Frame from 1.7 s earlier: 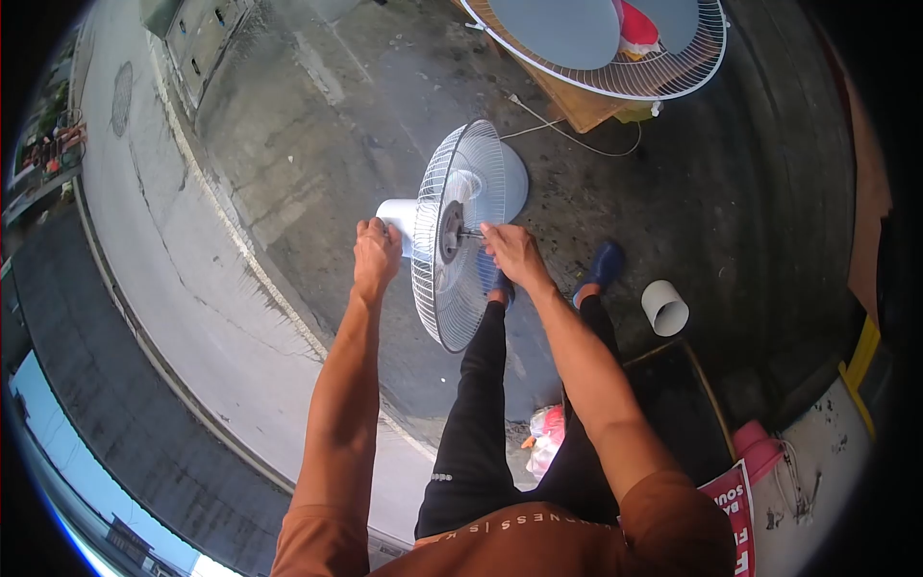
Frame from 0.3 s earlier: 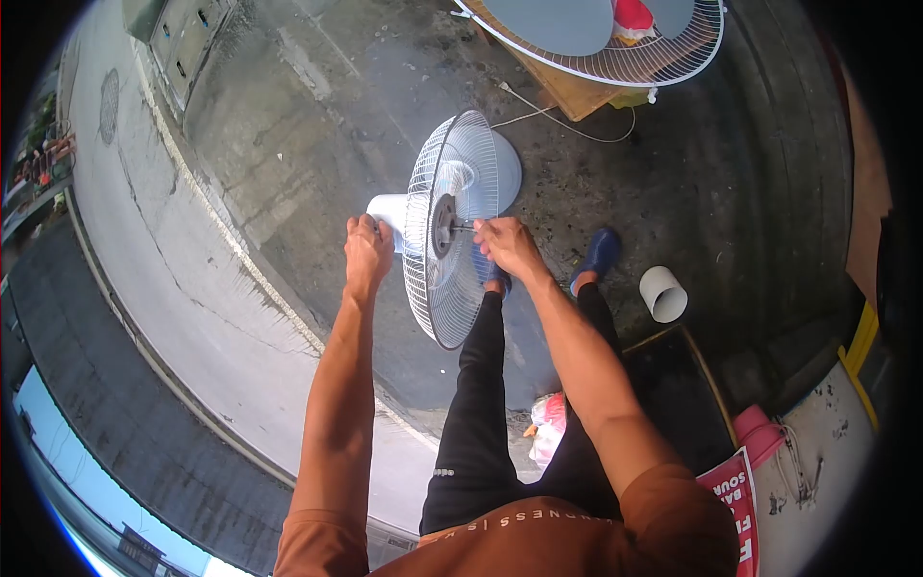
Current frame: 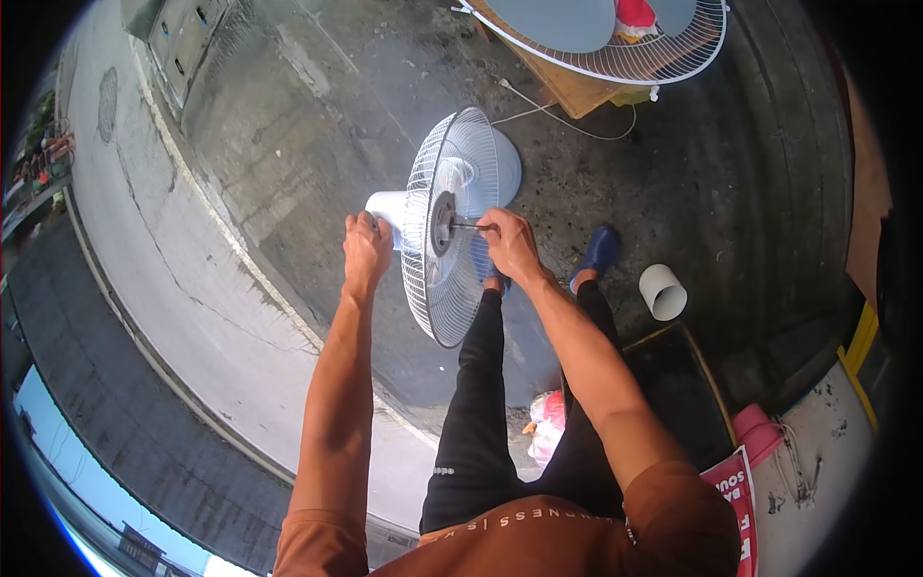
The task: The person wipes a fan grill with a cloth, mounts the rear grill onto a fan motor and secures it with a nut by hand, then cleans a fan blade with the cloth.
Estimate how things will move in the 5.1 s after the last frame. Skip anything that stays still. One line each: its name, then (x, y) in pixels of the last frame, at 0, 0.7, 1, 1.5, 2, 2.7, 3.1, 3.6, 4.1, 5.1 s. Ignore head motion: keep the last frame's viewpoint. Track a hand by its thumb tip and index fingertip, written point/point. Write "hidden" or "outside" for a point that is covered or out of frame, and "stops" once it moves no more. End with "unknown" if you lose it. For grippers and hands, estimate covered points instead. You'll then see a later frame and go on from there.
yellow cloth with red and white patches: (636, 19) (636, 19) (636, 19) (636, 19) (629, 4) (691, 32) (624, 275) (526, 326) (497, 368) hidden
gray three-leaf fan blade: (587, 7) (587, 7) (587, 7) (587, 7) (587, 7) (587, 7) (587, 7) (587, 7) outside hidden
left hand: (381, 221)/(372, 224) (380, 221)/(373, 224) (380, 220)/(373, 224) (380, 221)/(373, 223) (380, 221)/(373, 223) (381, 221)/(373, 224) (376, 221)/(363, 223) (522, 322)/(519, 297) (468, 392)/(494, 343) unknown
right hand: (479, 223)/(484, 225) (478, 223)/(484, 229) (476, 224)/(483, 232) (517, 188)/(524, 168) (628, 23)/(633, 16) (762, 49)/(738, 33) (680, 199)/(647, 210) (548, 226)/(550, 219) outside/(614, 2) unknown

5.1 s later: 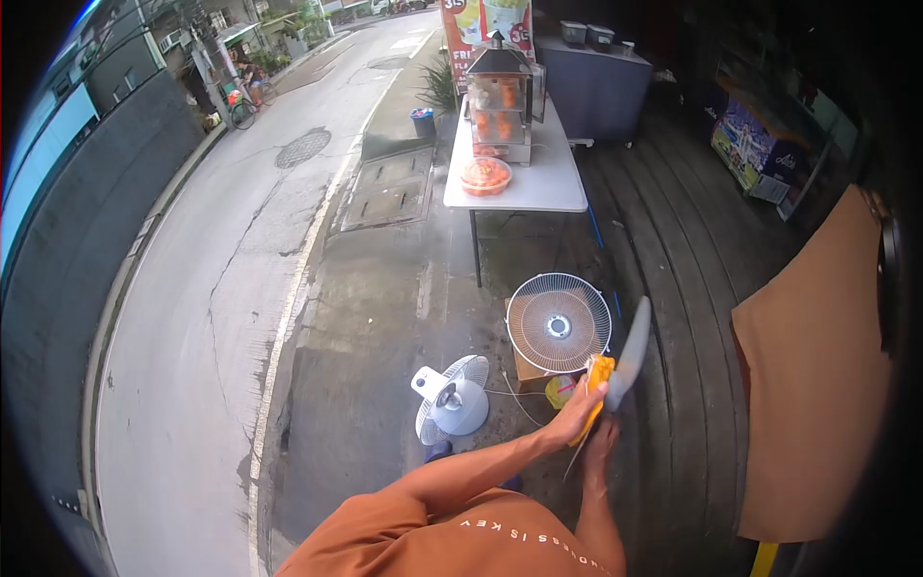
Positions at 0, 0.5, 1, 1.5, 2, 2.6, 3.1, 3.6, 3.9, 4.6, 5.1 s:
yellow cloth with red and white patches: (597, 387) (632, 344) (603, 290) (558, 302) (580, 311) (531, 286) (588, 281) (624, 290) (626, 329) (547, 445) (557, 420)
gray three-leaf fan blade: (620, 382) (642, 363) (622, 306) (575, 283) (602, 306) (619, 273) (600, 305) (654, 286) (679, 283) (584, 330) (564, 321)
left hand: (601, 383)/(603, 369) (614, 331)/(646, 334) (585, 280)/(622, 283) (573, 316)/(559, 302) (585, 287)/(559, 296) (494, 291)/(526, 260) (605, 258)/(583, 260) (644, 321)/(637, 281) (630, 336)/(616, 329) (536, 437)/(536, 442) (551, 415)/(552, 415)
right hand: (604, 414)/(595, 411) (651, 387)/(644, 388) (627, 331)/(629, 322) (584, 328)/(570, 330) (623, 324)/(620, 350) (625, 293)/(626, 318) (602, 336)/(602, 353) (661, 305)/(664, 323) (677, 300)/(684, 316) (597, 334)/(598, 339) (579, 330)/(580, 320)

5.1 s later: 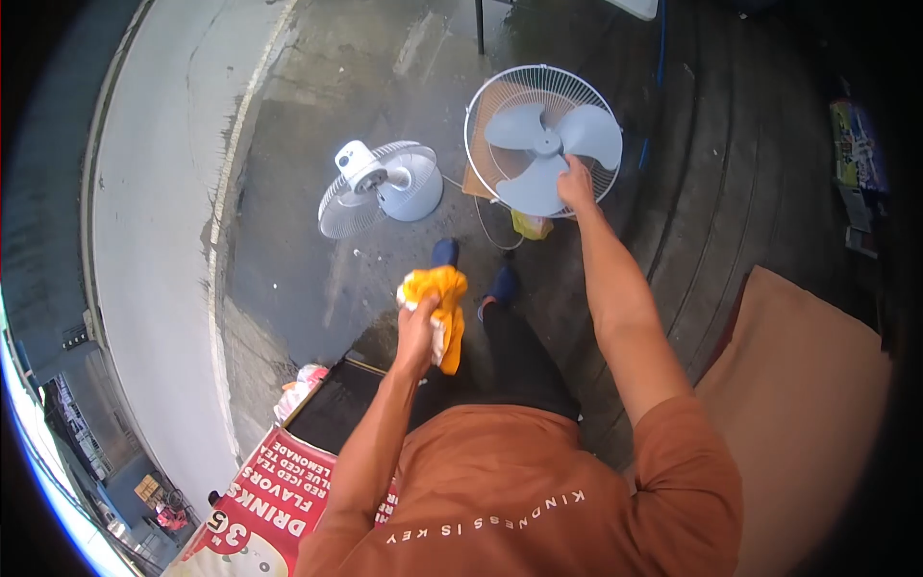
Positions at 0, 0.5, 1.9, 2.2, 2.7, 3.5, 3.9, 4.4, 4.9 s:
yellow cloth with red and white patches: (436, 307) (548, 166) stops
left hand: (434, 294)/(442, 288) (536, 177)/(527, 173) (338, 368)/(341, 374) (338, 372)/(341, 376) (331, 372)/(333, 368) (336, 389)/(349, 378) (335, 387)/(351, 389) (341, 428)/(346, 416) (340, 359)/(351, 351)
right hand: (560, 168)/(570, 153) (576, 331)/(582, 320) (490, 437)/(485, 431) (488, 449)/(487, 440) (515, 450)/(513, 432) (524, 459)/(516, 438) (523, 460)/(514, 441) (509, 468)/(509, 448) (561, 411)/(538, 405)

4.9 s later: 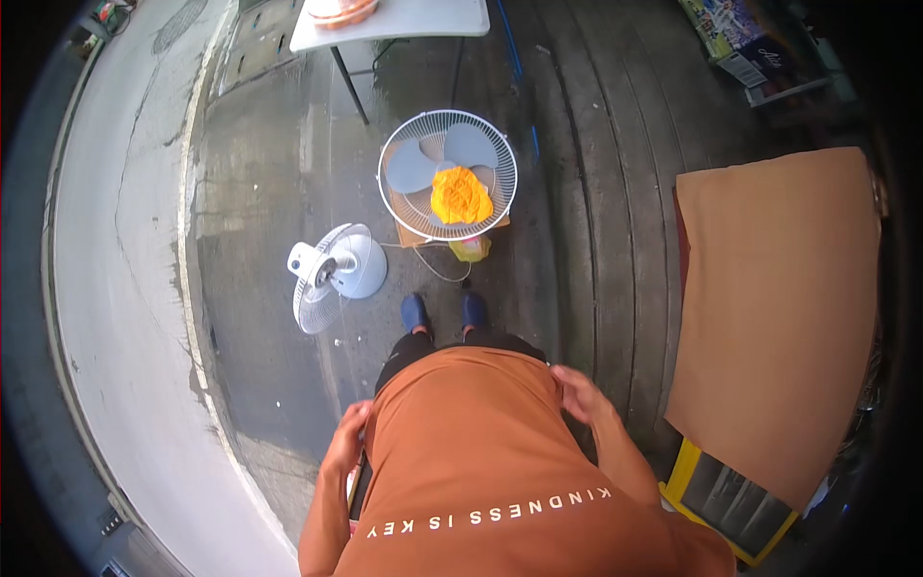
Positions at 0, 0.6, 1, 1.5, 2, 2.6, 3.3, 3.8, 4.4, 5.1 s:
left hand: (368, 410)/(373, 405) (400, 394)/(399, 395) (474, 387)/(463, 391) (540, 413)/(534, 398) (526, 427)/(516, 415) (530, 412)/(512, 399) (485, 463)/(472, 448) (470, 470)/(457, 459) (457, 481)/(440, 469) (451, 369)/(455, 370)
right hand: (559, 366)/(540, 373) (548, 397)/(546, 404) (585, 419)/(593, 429) (597, 391)/(596, 375) (603, 425)/(588, 417) (563, 390)/(553, 380) (593, 453)/(585, 447) (592, 471)/(584, 469) (600, 472)/(592, 473) (590, 355)/(584, 348)

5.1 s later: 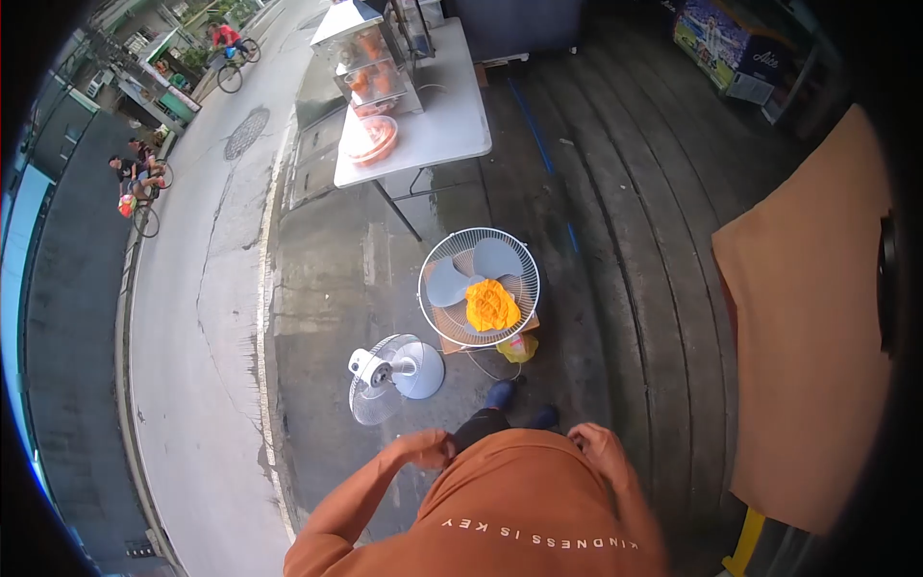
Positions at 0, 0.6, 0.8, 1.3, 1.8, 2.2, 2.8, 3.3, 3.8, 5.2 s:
left hand: (450, 452)/(458, 454) (497, 428)/(490, 430) (483, 421)/(469, 423) (469, 423)/(472, 409) (467, 414)/(464, 407) (441, 426)/(440, 407) (424, 422)/(422, 425) (415, 411)/(421, 421) (413, 406)/(419, 414) (419, 432)/(413, 431)
right hand: (580, 442)/(573, 435) (523, 420)/(537, 406) (515, 420)/(529, 411) (517, 420)/(531, 409) (459, 412)/(456, 385) (464, 411)/(460, 398) (444, 420)/(440, 402) (430, 414)/(433, 402) (443, 398)/(448, 391) (415, 412)/(424, 404)

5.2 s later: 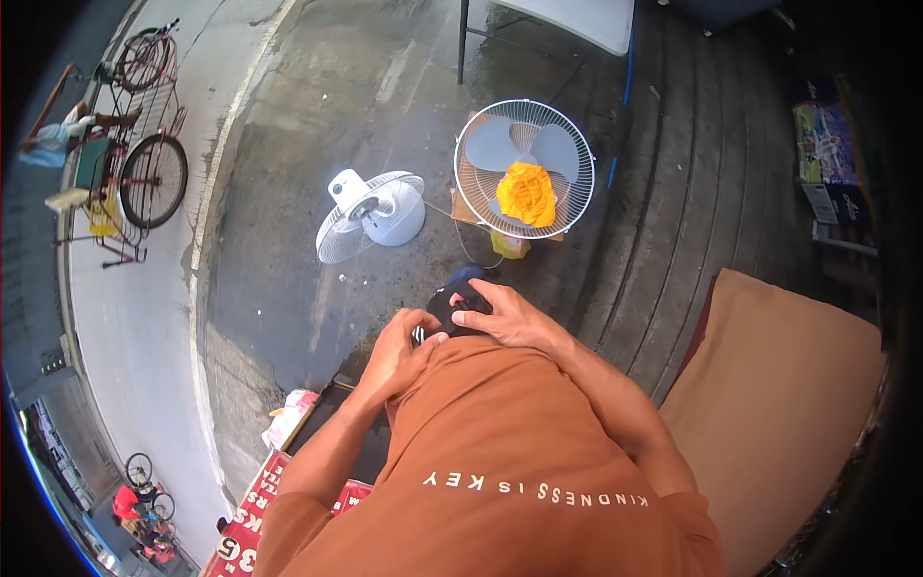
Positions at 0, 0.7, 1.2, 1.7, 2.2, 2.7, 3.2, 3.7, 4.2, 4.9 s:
left hand: (443, 338)/(430, 330) (434, 321)/(430, 330) (445, 323)/(441, 326) (441, 310)/(440, 322) (442, 312)/(441, 324) (441, 317)/(442, 327) (438, 338)/(428, 333) (437, 328)/(430, 330) (438, 323)/(433, 330) (440, 318)/(440, 318)
right hand: (457, 315)/(460, 302) (461, 331)/(461, 319) (457, 309)/(467, 313) (464, 321)/(463, 306) (459, 330)/(459, 296) (467, 305)/(476, 306) (468, 307)/(479, 309) (466, 320)/(473, 310) (462, 328)/(466, 314) (470, 312)/(467, 299)

